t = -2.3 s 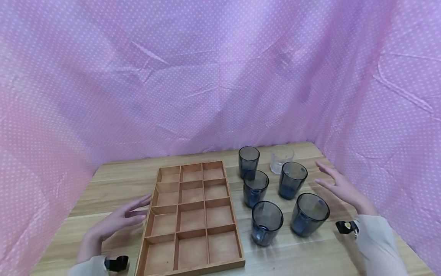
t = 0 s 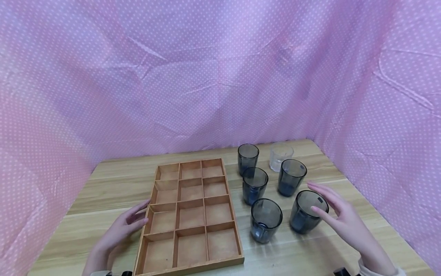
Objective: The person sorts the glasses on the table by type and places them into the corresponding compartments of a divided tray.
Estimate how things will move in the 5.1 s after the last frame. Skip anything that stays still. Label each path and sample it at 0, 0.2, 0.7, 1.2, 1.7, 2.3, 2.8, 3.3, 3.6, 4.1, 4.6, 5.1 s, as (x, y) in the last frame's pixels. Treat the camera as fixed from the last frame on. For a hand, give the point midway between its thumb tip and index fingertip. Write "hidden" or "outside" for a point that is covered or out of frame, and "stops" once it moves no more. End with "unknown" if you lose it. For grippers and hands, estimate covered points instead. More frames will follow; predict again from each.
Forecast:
dark gray glass tumbler: (265, 220) (265, 220) (265, 220) (265, 220) (265, 220) (265, 220) (264, 219) (255, 212) (249, 209) (236, 198) (206, 184) (194, 175)
right hand: (311, 199) (308, 206) (293, 217) (281, 222) (275, 222) (267, 217) (265, 215) (258, 207) (250, 202) (236, 192) (204, 178) (192, 170)

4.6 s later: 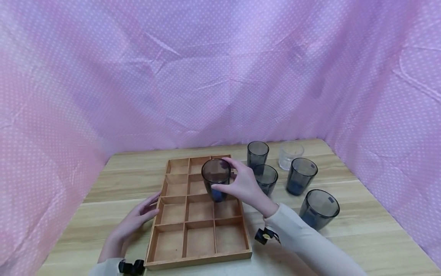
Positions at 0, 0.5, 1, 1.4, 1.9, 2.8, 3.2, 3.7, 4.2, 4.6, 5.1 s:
dark gray glass tumbler: (216, 179) (204, 170) (201, 172) (200, 174) stops
right hand: (214, 173) (202, 165) (198, 167) (198, 169) (197, 170) (197, 171) (198, 170) (203, 173) (207, 176) (209, 180) (214, 184)

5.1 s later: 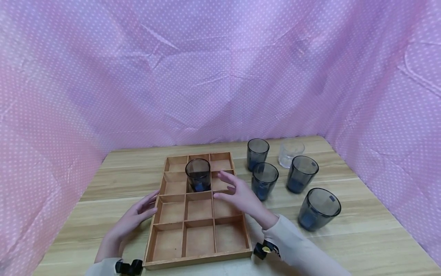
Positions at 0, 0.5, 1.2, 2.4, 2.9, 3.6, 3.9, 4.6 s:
right hand: (214, 184) (225, 187) (258, 190) (330, 196) (327, 204) (325, 205) (324, 206) (318, 206)

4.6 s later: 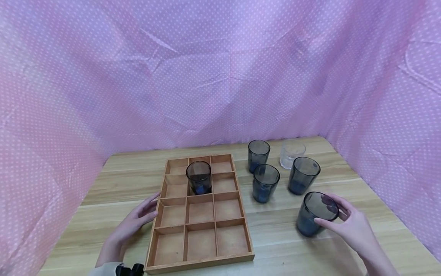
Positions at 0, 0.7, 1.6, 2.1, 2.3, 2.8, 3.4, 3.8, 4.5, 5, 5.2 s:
dark gray glass tumbler: (316, 214) (291, 218) (260, 198) (240, 184) (234, 178) (230, 170) (228, 174) stops
right hand: (320, 208) (294, 211) (261, 189) (240, 175) (235, 170) (228, 164) (227, 169) stops

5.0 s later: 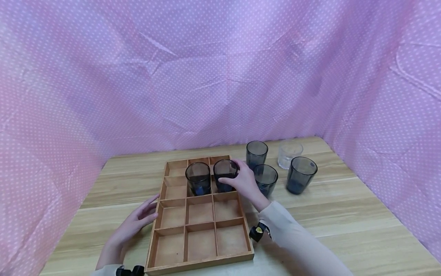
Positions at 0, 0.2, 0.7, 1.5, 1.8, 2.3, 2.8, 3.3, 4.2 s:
right hand: (224, 169) (224, 169) (229, 170) (244, 173) (254, 173) (266, 171) (269, 174) stops

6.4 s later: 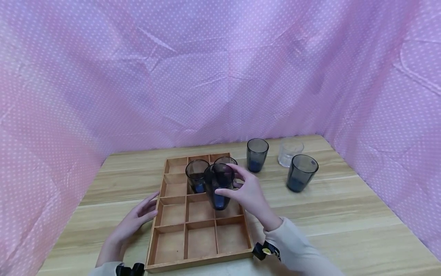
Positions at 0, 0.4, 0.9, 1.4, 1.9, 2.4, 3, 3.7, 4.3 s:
dark gray glass tumbler: (219, 186) (207, 189) (200, 193) (200, 196) (201, 197) (202, 199) (200, 201) stops
right hand: (219, 177) (207, 181) (198, 186) (199, 189) (200, 190) (201, 192) (198, 196) stops

